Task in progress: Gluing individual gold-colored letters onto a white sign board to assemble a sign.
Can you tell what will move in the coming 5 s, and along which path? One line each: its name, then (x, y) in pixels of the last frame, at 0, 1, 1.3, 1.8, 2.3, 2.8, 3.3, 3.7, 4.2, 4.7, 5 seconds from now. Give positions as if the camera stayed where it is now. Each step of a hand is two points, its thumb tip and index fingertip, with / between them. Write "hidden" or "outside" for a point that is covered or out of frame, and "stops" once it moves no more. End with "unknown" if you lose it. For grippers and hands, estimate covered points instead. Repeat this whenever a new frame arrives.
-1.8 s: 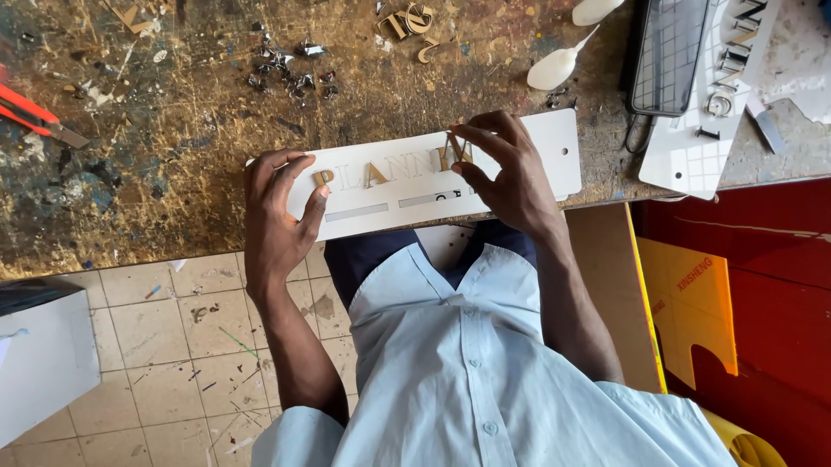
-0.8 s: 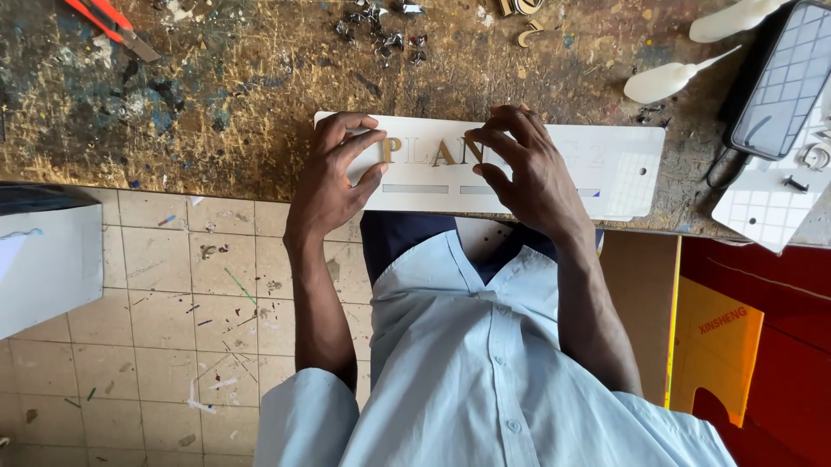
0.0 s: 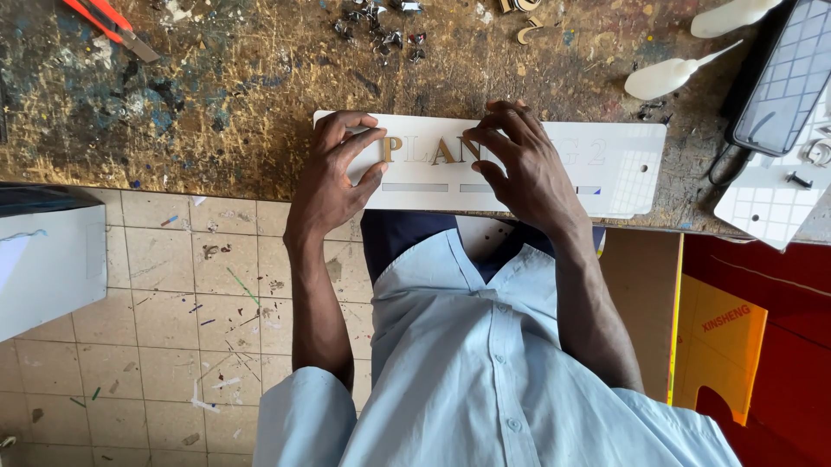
gold number 2: (528, 30) (528, 30) (528, 30) (528, 30) (524, 39) (634, 138) (623, 149) (618, 147) stops
left hand: (383, 166)/(387, 136) (382, 166)/(386, 136) (382, 165)/(385, 136) (391, 162)/(388, 122) (444, 134)/(446, 103) (558, 173)/(578, 154) (560, 186)/(574, 172) (552, 184)/(567, 168) (543, 178)/(557, 162) (532, 121)/(534, 97) (494, 134)/(497, 108)
right hand: (475, 165)/(467, 138) (474, 168)/(470, 142) (473, 167)/(470, 141) (467, 166)/(473, 116) (520, 46)/(528, 23) (617, 137)/(638, 122) (619, 168)/(619, 148) (601, 159)/(614, 135) (604, 159)/(625, 131) (546, 74)/(554, 33) (546, 9)/outside

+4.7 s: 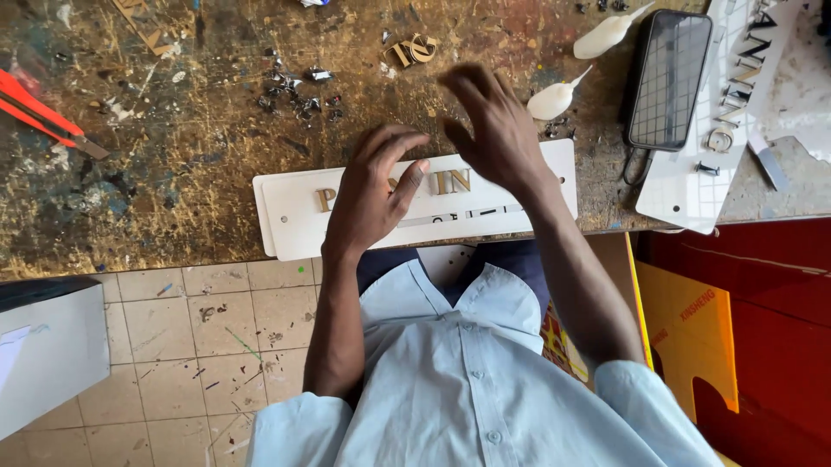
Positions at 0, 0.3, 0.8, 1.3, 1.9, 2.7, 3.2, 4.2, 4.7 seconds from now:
gold letter G: (421, 49) (427, 50) (471, 162) (493, 181) (491, 183) (483, 179) stops
gold letter N: (409, 52) (409, 52) (409, 52) (409, 52) (409, 52) (409, 52) (407, 58) (422, 95) (426, 182)
gold letter L: (401, 54) (401, 54) (401, 54) (401, 54) (401, 54) (401, 54) (385, 78) (346, 135) (347, 153)
left hand: (427, 164)/(429, 142) (397, 180)/(399, 156) (456, 161)/(453, 128) (468, 181)/(476, 161) (450, 185)/(457, 168) (430, 145)/(432, 125) (399, 73)/(392, 23) (356, 148)/(342, 111) (357, 166)/(349, 133)
right hand: (446, 117)/(444, 83) (443, 61)/(428, 23) (470, 168)/(466, 137) (487, 190)/(508, 173) (483, 192)/(497, 166) (467, 164)/(479, 145) (423, 71)/(404, 38) (421, 115)/(411, 87) (405, 196)/(433, 169)

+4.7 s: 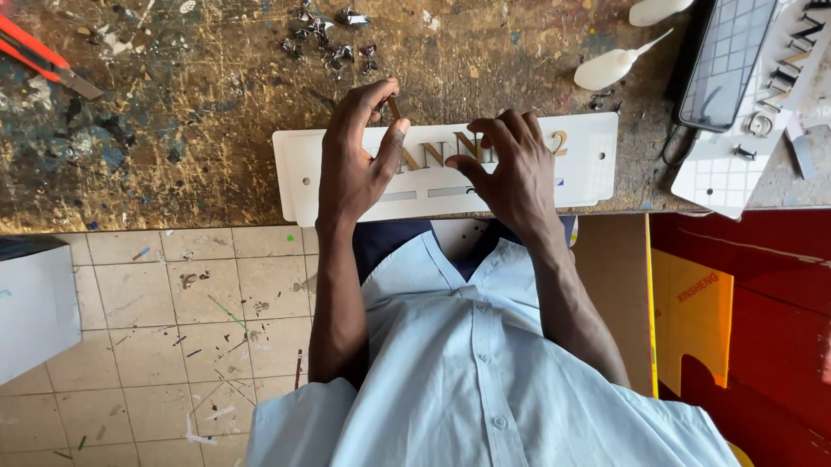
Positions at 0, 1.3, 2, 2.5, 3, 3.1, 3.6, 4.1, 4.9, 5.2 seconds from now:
gold letter L: (393, 108) (388, 166) (376, 153) (382, 157) stops
small white glue bottle: (605, 70) (605, 70) (605, 70) (605, 70) (605, 70) (605, 70) (590, 104) (551, 165) stops
left hand: (402, 123)/(396, 85) (359, 176)/(349, 155) (338, 167)/(337, 153) (360, 179)/(336, 137) (376, 170)/(375, 147) (396, 176)/(392, 139) (444, 197)/(436, 164) (387, 171)/(366, 145) (371, 175)/(350, 133) (362, 168)/(342, 127)
right hand: (445, 161)/(475, 134) (388, 163)/(378, 158) (379, 164)/(355, 134) (390, 178)/(361, 135) (562, 127)/(571, 112) (603, 110)/(623, 94) (575, 116)/(603, 75) (539, 175)/(552, 145) stops

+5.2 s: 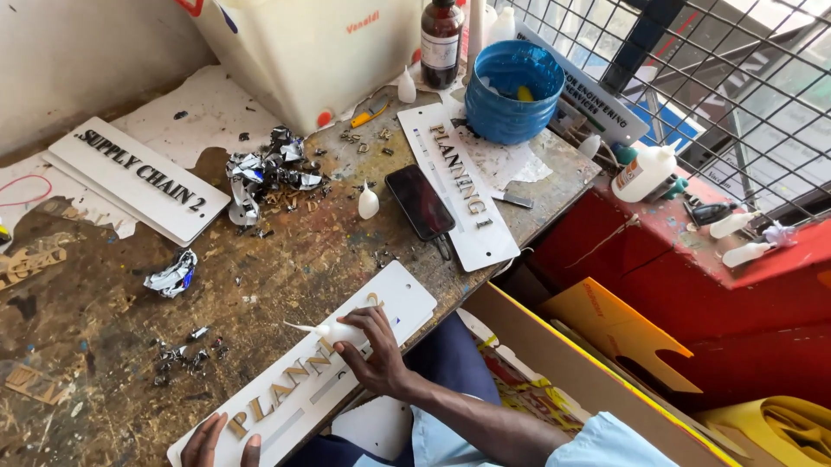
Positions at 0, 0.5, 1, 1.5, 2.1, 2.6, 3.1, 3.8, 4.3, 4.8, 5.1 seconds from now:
gold letter P: (238, 423) (238, 423) (238, 423) (236, 434) (208, 444) stops
small white glue bottle: (341, 333) (342, 331) (310, 362) (301, 382) (280, 391) (277, 399) (277, 400) (270, 406) stops
left hand: (254, 436)/(222, 418) (251, 440)/(212, 412) (242, 438)/(208, 415) (243, 447)/(224, 430) (212, 456)/(196, 439) (205, 458)/(186, 441) stops
right hand: (337, 347)/(340, 325) (332, 343)/(339, 320) (301, 376)/(312, 349) (293, 397)/(303, 370) (274, 401)/(281, 380) (269, 413)/(276, 388) (269, 414)/(275, 388) (259, 418)/(268, 394) (259, 415)/(265, 391) stops

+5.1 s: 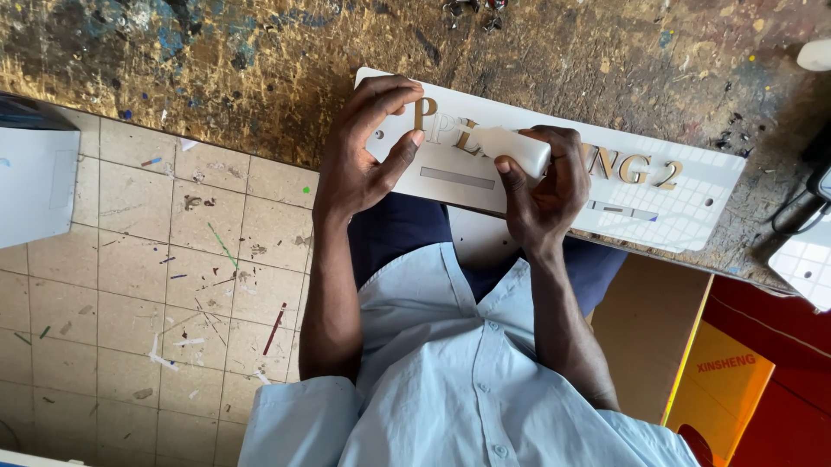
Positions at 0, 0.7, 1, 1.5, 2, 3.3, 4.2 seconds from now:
gold letter P: (425, 112) (425, 112) (426, 113) (431, 117) (438, 118) stops
small white glue bottle: (517, 150) (529, 154) (535, 159) (529, 160) (568, 147) (578, 69) (578, 69)
left hand: (418, 133)/(424, 94) (419, 133)/(424, 96) (418, 133)/(425, 97) (425, 136)/(432, 100) (429, 137)/(439, 101) (432, 141)/(443, 109) (428, 139)/(434, 108)
right hand: (502, 159)/(527, 134) (519, 158)/(535, 145) (523, 160)/(537, 148) (518, 162)/(531, 150) (557, 163)/(590, 146) (451, 123)/(452, 107) (446, 124)/(448, 113)

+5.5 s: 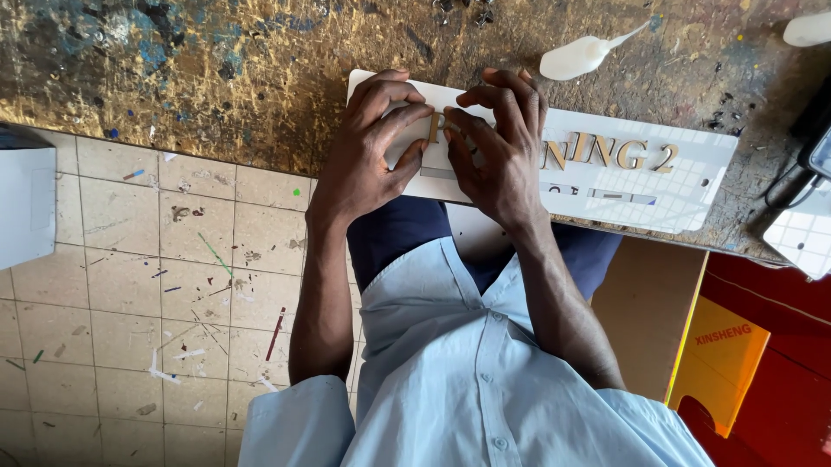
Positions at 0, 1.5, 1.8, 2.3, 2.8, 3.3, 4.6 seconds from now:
right hand: (451, 125)/(447, 118) (448, 149)/(442, 146) stops

